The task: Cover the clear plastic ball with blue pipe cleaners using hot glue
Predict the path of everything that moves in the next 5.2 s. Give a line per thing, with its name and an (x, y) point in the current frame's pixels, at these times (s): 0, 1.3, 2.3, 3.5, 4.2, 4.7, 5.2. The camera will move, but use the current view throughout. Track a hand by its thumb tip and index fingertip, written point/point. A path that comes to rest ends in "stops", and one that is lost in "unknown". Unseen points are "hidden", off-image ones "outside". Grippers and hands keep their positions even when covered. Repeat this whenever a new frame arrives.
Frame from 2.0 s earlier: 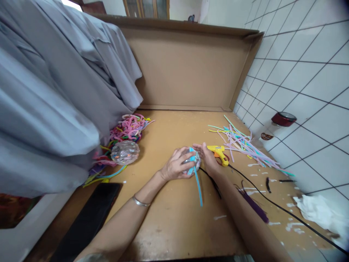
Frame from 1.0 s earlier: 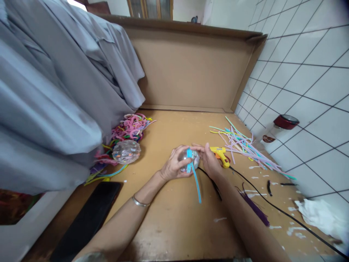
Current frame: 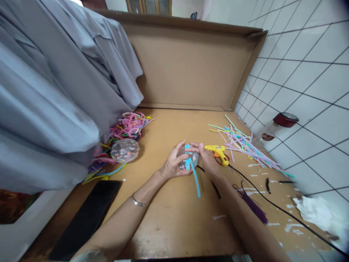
left hand: (191, 170)/(190, 156) (191, 175)/(192, 164) (190, 173)/(191, 160) (192, 172)/(190, 158) (192, 173)/(191, 162) (191, 172)/(191, 163) (191, 167)/(186, 150)

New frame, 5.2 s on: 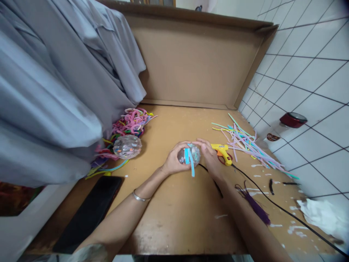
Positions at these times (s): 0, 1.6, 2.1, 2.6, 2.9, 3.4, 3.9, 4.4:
left hand: (194, 165)/(189, 148) (194, 170)/(193, 154) (194, 169)/(193, 153) (194, 171)/(194, 156) (194, 169)/(193, 153) (194, 169)/(193, 153) (194, 169)/(193, 153) (194, 166)/(191, 150)

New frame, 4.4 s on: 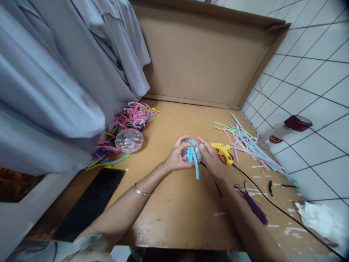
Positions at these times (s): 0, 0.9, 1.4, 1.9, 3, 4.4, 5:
clear plastic ball wrapped with blue pipe cleaner: (191, 152) (192, 149) (191, 151) (192, 152) (190, 151) (188, 146) (189, 144)
yellow hot glue gun: (224, 149) (224, 149) (224, 149) (224, 149) (224, 149) (221, 140) (211, 125)
left hand: (195, 164)/(193, 147) (188, 152)/(185, 139) (196, 160)/(189, 143) (195, 159)/(195, 144) (196, 157)/(194, 143) (192, 148)/(186, 137) (194, 146)/(190, 135)
right hand: (200, 144)/(194, 139) (211, 139)/(200, 139) (207, 141)/(197, 139) (197, 149)/(192, 147) (197, 149)/(193, 148) (219, 144)/(227, 142) (212, 132)/(218, 127)

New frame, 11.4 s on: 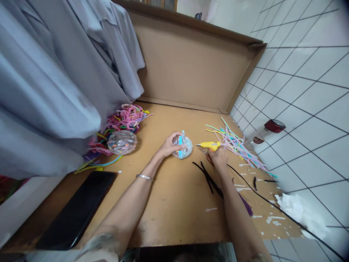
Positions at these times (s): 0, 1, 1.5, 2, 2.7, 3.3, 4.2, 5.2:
yellow hot glue gun: hidden (215, 149) (215, 148) (217, 147) (224, 151) stops
red-handled scissors: (206, 153) (206, 153) (206, 153) (206, 153) (206, 155) (197, 139) hidden hidden

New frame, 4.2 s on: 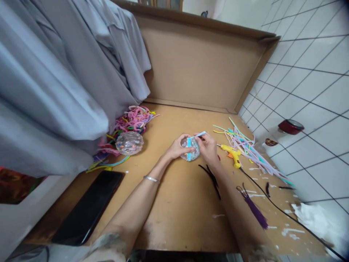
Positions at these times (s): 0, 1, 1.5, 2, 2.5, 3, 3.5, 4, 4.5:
right hand: (196, 137)/(193, 137) (195, 140)/(194, 141) (195, 142)/(193, 142) stops

